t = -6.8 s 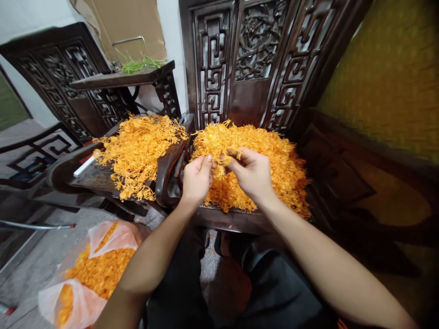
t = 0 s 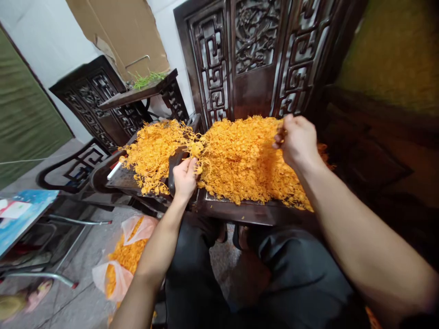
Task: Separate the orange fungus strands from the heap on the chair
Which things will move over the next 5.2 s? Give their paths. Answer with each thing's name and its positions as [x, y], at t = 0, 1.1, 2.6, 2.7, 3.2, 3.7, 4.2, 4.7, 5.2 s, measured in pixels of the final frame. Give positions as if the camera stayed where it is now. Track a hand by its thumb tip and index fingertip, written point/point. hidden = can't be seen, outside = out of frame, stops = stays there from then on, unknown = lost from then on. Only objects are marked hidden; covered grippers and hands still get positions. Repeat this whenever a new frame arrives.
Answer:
branched orange strand sprig: [197, 152] [214, 159] [234, 166] [233, 165] [230, 170] [219, 172] [231, 172] [227, 172] [227, 180]
left hand: [197, 158]/[199, 170] [208, 156]/[206, 169] [224, 172]/[222, 185] [223, 171]/[221, 184] [228, 172]/[223, 186] [213, 174]/[208, 182] [225, 180]/[220, 190] [225, 178]/[217, 189] [222, 182]/[216, 193]
right hand: [276, 118]/[276, 130] [242, 149]/[233, 155] [250, 131]/[248, 128] [246, 131]/[241, 134] [222, 162]/[228, 160] [274, 127]/[280, 123] [231, 158]/[222, 149] [228, 163]/[232, 160] [236, 145]/[232, 149]

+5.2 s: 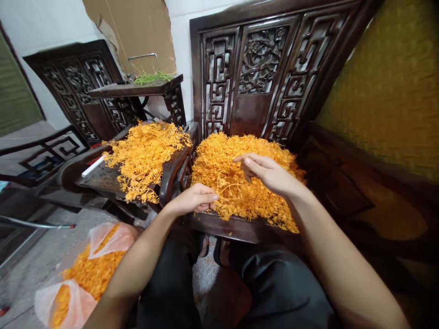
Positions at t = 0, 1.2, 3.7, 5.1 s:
branched orange strand sprig: [226, 195] [208, 216] hidden hidden
left hand: [222, 197]/[212, 207] [225, 191]/[224, 203] [142, 158]/[142, 156] unknown
right hand: [241, 160]/[233, 163] [272, 145]/[268, 145] unknown

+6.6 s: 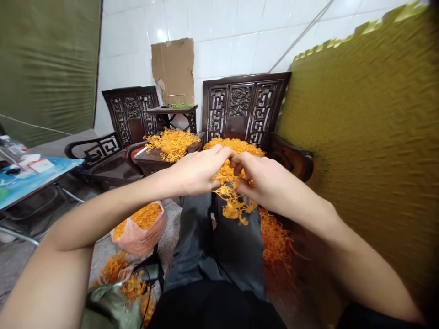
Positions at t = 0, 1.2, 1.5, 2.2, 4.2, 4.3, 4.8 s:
tangled bunch of orange strands: [231, 190] [234, 143] [242, 149] [241, 136] [252, 140] [254, 141] [246, 147]
left hand: [216, 176]/[229, 162] [221, 136]/[219, 139] [230, 143]/[227, 146] [227, 136]/[229, 135] [229, 128]/[225, 131] [229, 132]/[223, 132] [229, 140]/[226, 144]
right hand: [243, 179]/[233, 169] [247, 139]/[236, 137] [249, 147]/[241, 141] [252, 133]/[246, 128] [264, 136]/[254, 146] [262, 141]/[255, 147] [255, 154]/[257, 156]

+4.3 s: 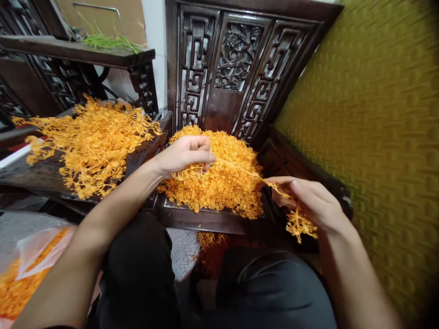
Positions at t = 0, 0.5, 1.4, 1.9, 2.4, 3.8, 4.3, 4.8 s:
tangled bunch of orange strands: [278, 192] [249, 189] [224, 177] [227, 167] [213, 182] [231, 209] [221, 200] [212, 177]
left hand: [217, 156]/[201, 152] [215, 173]/[206, 181] [225, 145]/[227, 174] [218, 155]/[218, 156] [201, 178]/[206, 182] [219, 196]/[238, 178] [213, 206]/[206, 205] [213, 175]/[209, 183]
right hand: [288, 184]/[264, 183] [262, 197]/[265, 201] [224, 179]/[219, 154] [234, 149]/[231, 160] [219, 187]/[225, 193] [208, 207]/[206, 195] [212, 204]/[214, 181] [221, 182]/[217, 176]

